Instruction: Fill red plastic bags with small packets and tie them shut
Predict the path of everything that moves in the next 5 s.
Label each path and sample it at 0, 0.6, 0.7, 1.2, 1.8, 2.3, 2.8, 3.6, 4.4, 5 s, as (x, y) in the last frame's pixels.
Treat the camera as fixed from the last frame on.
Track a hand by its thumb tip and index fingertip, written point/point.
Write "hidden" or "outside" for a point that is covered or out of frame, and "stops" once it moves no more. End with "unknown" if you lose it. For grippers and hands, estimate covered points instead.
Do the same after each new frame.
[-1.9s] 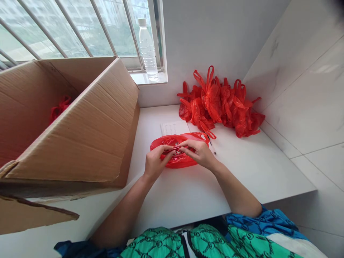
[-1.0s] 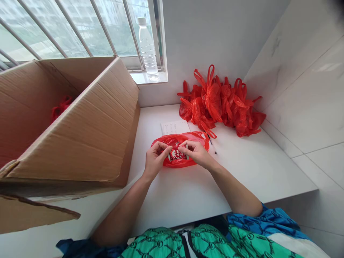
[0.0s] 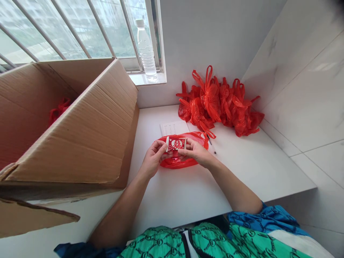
red plastic bag: (179, 158) (179, 158) (179, 158) (179, 153) (174, 151) (173, 152) (175, 154) (174, 163) (174, 163) (174, 159)
red and white snack packet: (176, 144) (179, 144) (182, 142) (192, 147) stops
red and gold snack packet: hidden hidden hidden hidden hidden hidden hidden (177, 142) (176, 153) (175, 150)
crimson packet with white edge: hidden hidden hidden (176, 161) (178, 157) (176, 160) (181, 169) stops
left hand: (167, 146)/(165, 148) (169, 147)/(168, 149) (170, 151)/(170, 152) (174, 166)/(175, 160) (164, 159)/(164, 153) (167, 154)/(168, 147) (162, 153)/(167, 137) (168, 148)/(168, 142) (166, 146)/(163, 150) (165, 151)/(163, 143)
right hand: (179, 151)/(176, 144) (183, 151)/(180, 144) (186, 148)/(183, 144) (180, 157)/(182, 158) (176, 159)/(181, 159) (176, 163)/(179, 161) (172, 153)/(169, 141) (182, 139)/(179, 139) (177, 154)/(174, 149) (182, 147)/(182, 138)

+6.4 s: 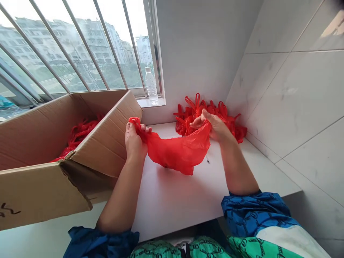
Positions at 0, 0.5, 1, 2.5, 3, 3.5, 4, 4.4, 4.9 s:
red plastic bag: (176, 152) (177, 153) (177, 156) (180, 168) (178, 163) (178, 164) (174, 155) stops
left hand: (134, 119)/(137, 123) (165, 127)/(170, 125) (171, 136)/(171, 129) (179, 153)/(181, 152) (165, 146)/(166, 143) (168, 160)/(165, 146) (172, 151)/(171, 142) (173, 152)/(172, 144) (173, 153)/(172, 145)
right hand: (206, 111)/(206, 124) (180, 128)/(178, 119) (178, 131)/(173, 134) (184, 155)/(181, 156) (193, 164)/(192, 164) (188, 176)/(189, 151) (175, 158)/(175, 140) (173, 157)/(174, 143) (174, 158)/(174, 145)

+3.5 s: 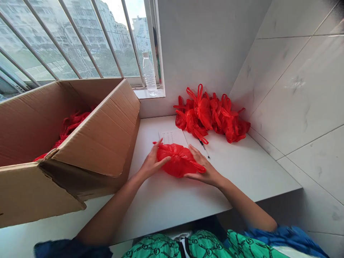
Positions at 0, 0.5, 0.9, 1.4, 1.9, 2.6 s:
red plastic bag: (177, 161) (174, 151) stops
left hand: (167, 156)/(163, 141) (171, 146)/(170, 137) stops
right hand: (187, 173)/(189, 147) (174, 153)/(174, 135) (172, 152)/(173, 138) (172, 153)/(173, 140) stops

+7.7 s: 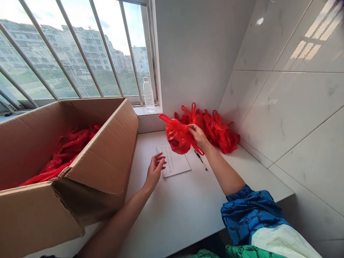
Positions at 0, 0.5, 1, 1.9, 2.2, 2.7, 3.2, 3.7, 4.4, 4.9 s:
knotted red plastic bag: (178, 137) (169, 160) (171, 161) (171, 159) (175, 162) (171, 161) (174, 163) (174, 164) (178, 159) (178, 160)
left hand: (163, 159)/(163, 155) (165, 163)/(157, 153) (158, 162)/(154, 155) (154, 153)/(153, 150) (169, 155)/(168, 154) (161, 154)/(161, 151) (174, 163)/(173, 152) (171, 161)/(168, 149) (170, 154)/(169, 152) (166, 153)/(169, 154)
right hand: (187, 128)/(185, 128) (177, 166)/(183, 163) (186, 159)/(185, 151) (181, 156)/(182, 152) (179, 155)/(176, 156) (181, 152)/(178, 146) (173, 159)/(175, 150) (175, 156)/(177, 149) (184, 150)/(181, 151) (183, 151)/(182, 154)

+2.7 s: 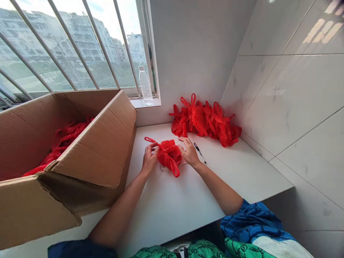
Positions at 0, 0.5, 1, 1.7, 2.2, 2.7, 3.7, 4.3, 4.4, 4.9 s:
knotted red plastic bag: (169, 155) (173, 157) (172, 157) (177, 152) (177, 153) (178, 154) (172, 158) (171, 161) stops
left hand: (159, 148)/(159, 144) (172, 157)/(172, 146) (170, 154)/(166, 143) (168, 148)/(167, 146) (163, 147)/(167, 148) (172, 154)/(169, 147) (162, 149)/(161, 148) (169, 157)/(167, 148) (169, 156)/(166, 148) (163, 151)/(159, 142)
right hand: (179, 146)/(177, 140) (171, 153)/(174, 144) (174, 150)/(175, 143) (183, 144)/(179, 145) (182, 144)/(180, 148) (181, 144)/(179, 145) (181, 150)/(178, 145) (171, 158)/(171, 148) (171, 158)/(171, 148) (173, 152)/(173, 145)

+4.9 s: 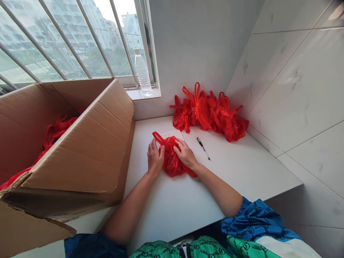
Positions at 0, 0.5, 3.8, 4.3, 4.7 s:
left hand: (163, 146)/(158, 137) (174, 152)/(172, 141) unknown
right hand: (174, 147)/(174, 139) (170, 153)/(169, 142) (183, 147)/(182, 149) (184, 140)/(181, 141) (193, 122)/(193, 118)

